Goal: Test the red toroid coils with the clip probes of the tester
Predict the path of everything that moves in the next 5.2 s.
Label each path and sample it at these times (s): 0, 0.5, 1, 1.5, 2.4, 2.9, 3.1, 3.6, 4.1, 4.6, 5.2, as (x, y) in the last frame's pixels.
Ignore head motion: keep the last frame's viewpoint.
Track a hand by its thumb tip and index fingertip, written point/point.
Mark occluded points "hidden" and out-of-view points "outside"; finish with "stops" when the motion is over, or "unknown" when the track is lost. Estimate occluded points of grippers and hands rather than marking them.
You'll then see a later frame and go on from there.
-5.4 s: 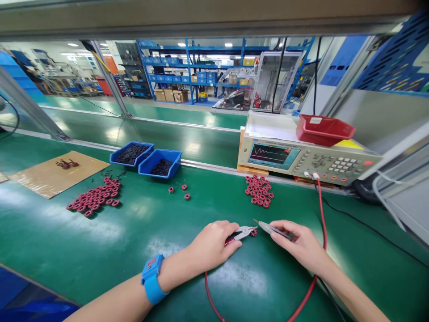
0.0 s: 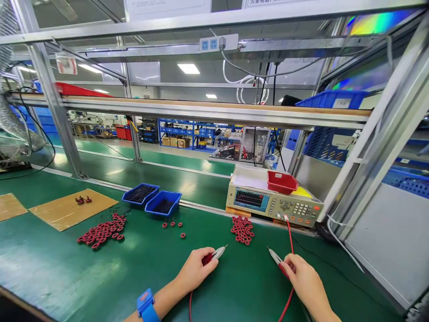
grey and red clip probe: (214, 256) (211, 251) (216, 253) (215, 257) (219, 256) (220, 257) (219, 260) stops
grey and red clip probe: (278, 261) (278, 260) (267, 258) (254, 263) (249, 266) (250, 266) (255, 261) (255, 268) (256, 272) (256, 271) (255, 268)
red toroid coil: hidden hidden hidden (232, 253) (232, 253) (232, 253) (233, 259) stops
left hand: (217, 260)/(216, 262) (216, 255)/(215, 254) (221, 258)/(218, 260) (216, 263)/(213, 264) (221, 263)/(218, 267) (221, 264)/(216, 268) (219, 267)/(216, 269) (220, 272)/(222, 267) stops
right hand: (282, 261)/(287, 271) (282, 269)/(284, 267) (271, 265)/(266, 254) (259, 271)/(249, 258) (253, 275)/(245, 260) (254, 274)/(247, 260) (256, 269)/(253, 258) (254, 270)/(253, 274) (256, 271)/(254, 277) (255, 271)/(254, 278) (254, 268)/(253, 273)

